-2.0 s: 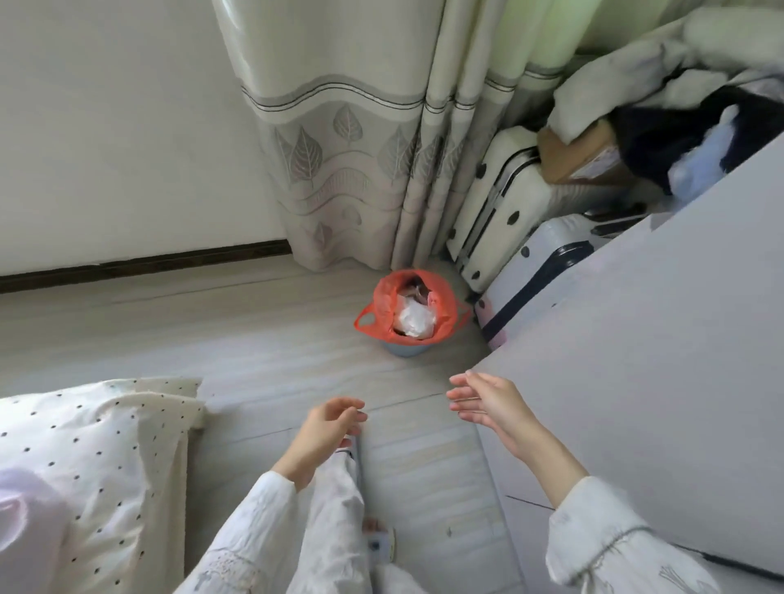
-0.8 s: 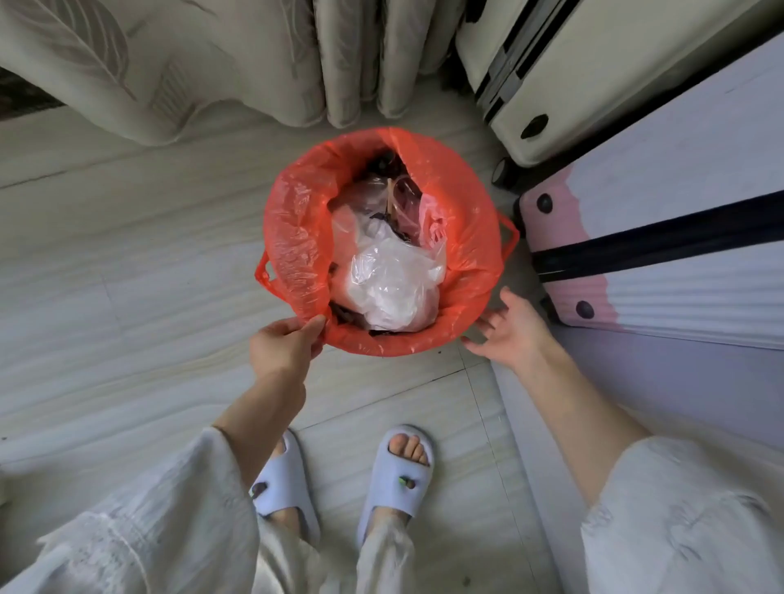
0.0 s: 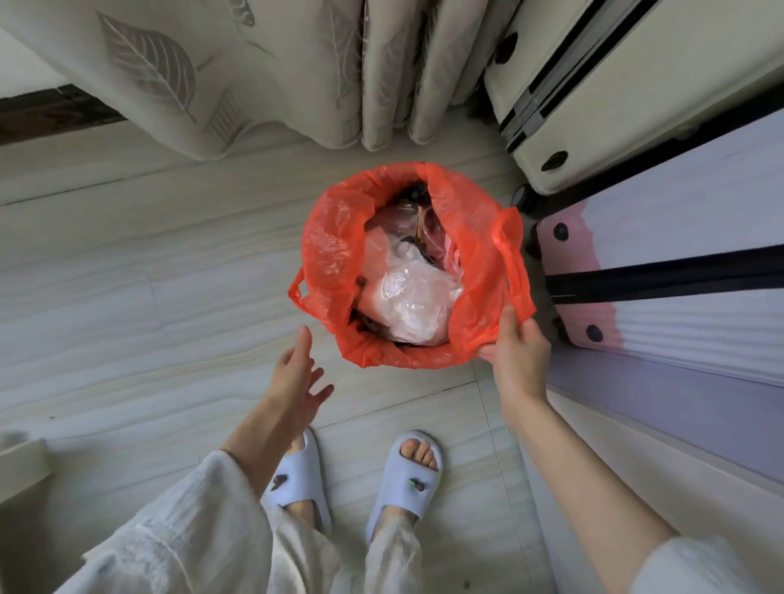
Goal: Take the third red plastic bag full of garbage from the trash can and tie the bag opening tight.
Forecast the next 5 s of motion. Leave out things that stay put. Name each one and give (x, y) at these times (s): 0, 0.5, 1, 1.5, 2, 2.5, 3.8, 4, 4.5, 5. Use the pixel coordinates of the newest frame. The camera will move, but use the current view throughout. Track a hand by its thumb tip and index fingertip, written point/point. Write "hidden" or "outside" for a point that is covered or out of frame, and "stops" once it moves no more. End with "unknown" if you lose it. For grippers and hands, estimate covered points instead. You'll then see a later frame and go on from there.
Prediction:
red plastic garbage bag: (413, 266) (393, 280) (389, 290) (408, 260) (434, 167) (522, 72) outside (284, 517) (308, 433) (308, 419)
left hand: (306, 325)/(313, 342) (308, 333)/(304, 331) (278, 295)/(277, 295) (300, 180)/(309, 168) outside unknown
right hand: (506, 301)/(485, 317) (475, 306)/(465, 316) (521, 262)/(501, 264) (529, 110)/(534, 107) outside unknown

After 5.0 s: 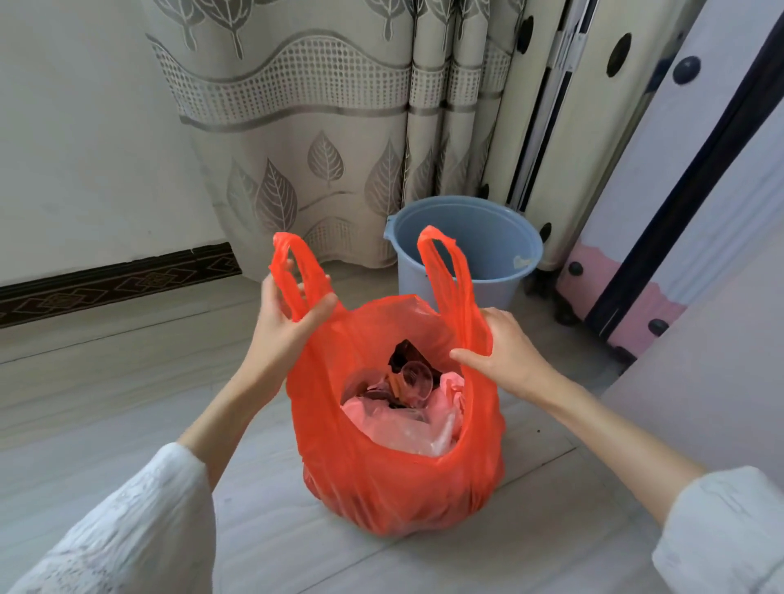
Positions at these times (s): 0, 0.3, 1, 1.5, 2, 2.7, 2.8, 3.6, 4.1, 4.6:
red plastic garbage bag: (398, 419) (394, 420) (387, 437) (385, 439) (386, 406) (370, 459) (373, 450) (366, 470) (373, 483) (371, 476)
left hand: (339, 296)/(307, 258) (365, 358)/(344, 307) (290, 310)/(298, 332) (352, 372)/(353, 358) (311, 301)/(327, 333) (328, 353)/(346, 358) (328, 349)/(343, 356) (364, 370)/(363, 396) (353, 399)/(359, 406) (359, 388)/(368, 406)
right hand: (449, 351)/(451, 322) (478, 312)/(450, 324) (493, 313)/(479, 330) (433, 339)/(427, 341) (473, 327)/(466, 323) (418, 353)/(422, 368) (416, 342)/(420, 364) (373, 357)/(379, 378) (388, 360)/(393, 376) (400, 378)/(386, 377)

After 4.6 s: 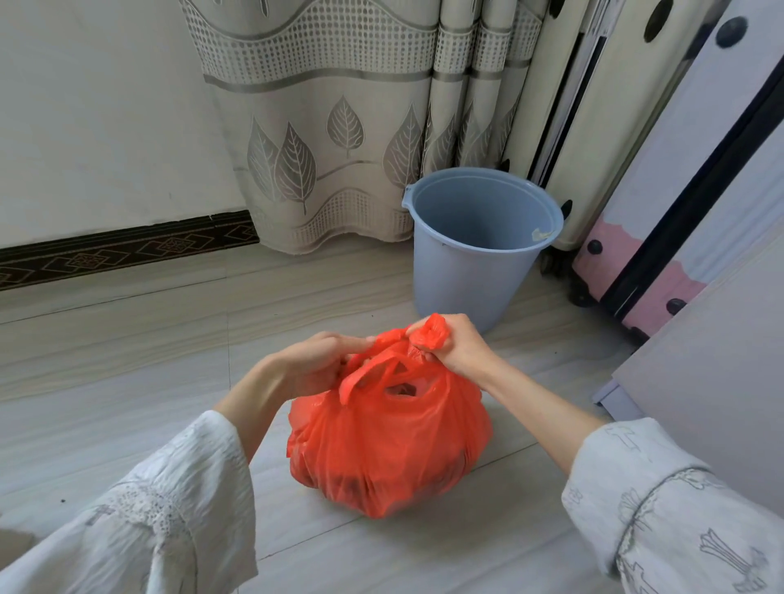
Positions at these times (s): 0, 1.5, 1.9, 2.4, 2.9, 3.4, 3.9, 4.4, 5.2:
red plastic garbage bag: (388, 429) (399, 404) (410, 388) (434, 419) (440, 418) (464, 422) (455, 450) (429, 394) (390, 450)
left hand: (380, 344)/(388, 362) (320, 265)/(330, 275) (298, 313)/(279, 314) (286, 298)/(293, 311) (384, 318)/(391, 326) (470, 311)/(476, 338) (495, 326)/(501, 360) (396, 294)/(393, 317) (349, 293)/(374, 311)
right hand: (420, 339)/(406, 338) (463, 280)/(432, 295) (515, 340)/(523, 333) (541, 342)/(540, 338) (491, 348)/(490, 370) (523, 320)/(507, 334) (530, 339)/(520, 347) (453, 299)/(449, 327) (366, 396)/(371, 399)

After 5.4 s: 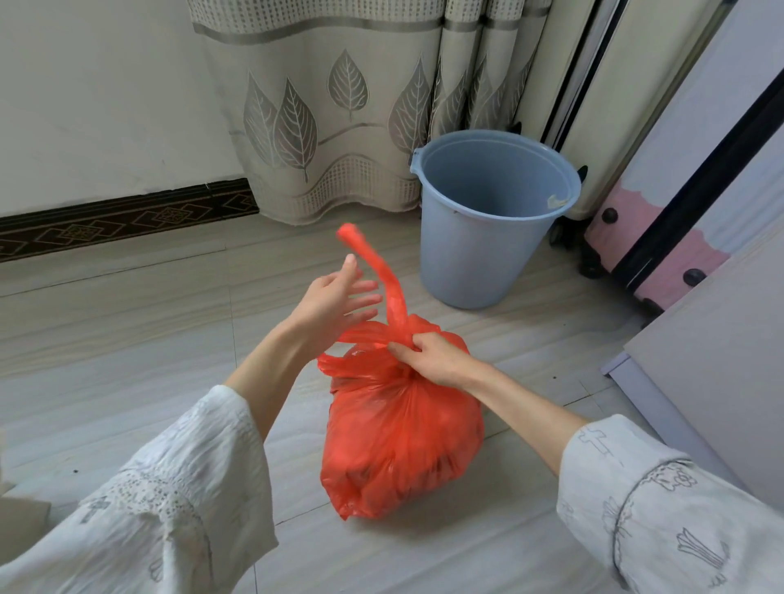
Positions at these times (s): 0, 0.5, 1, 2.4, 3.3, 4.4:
red plastic garbage bag: (401, 419) (395, 420) (429, 392) (433, 418) (423, 403) (434, 398)
left hand: (356, 256)/(373, 275) (399, 346)/(393, 346) (411, 289)/(402, 327) (430, 344)/(429, 359) (428, 341)/(426, 351) (437, 339)/(431, 346)
right hand: (386, 342)/(398, 366) (415, 326)/(412, 350) (427, 292)/(424, 324) (447, 357)/(435, 344) (439, 334)/(429, 326) (458, 298)/(466, 305)

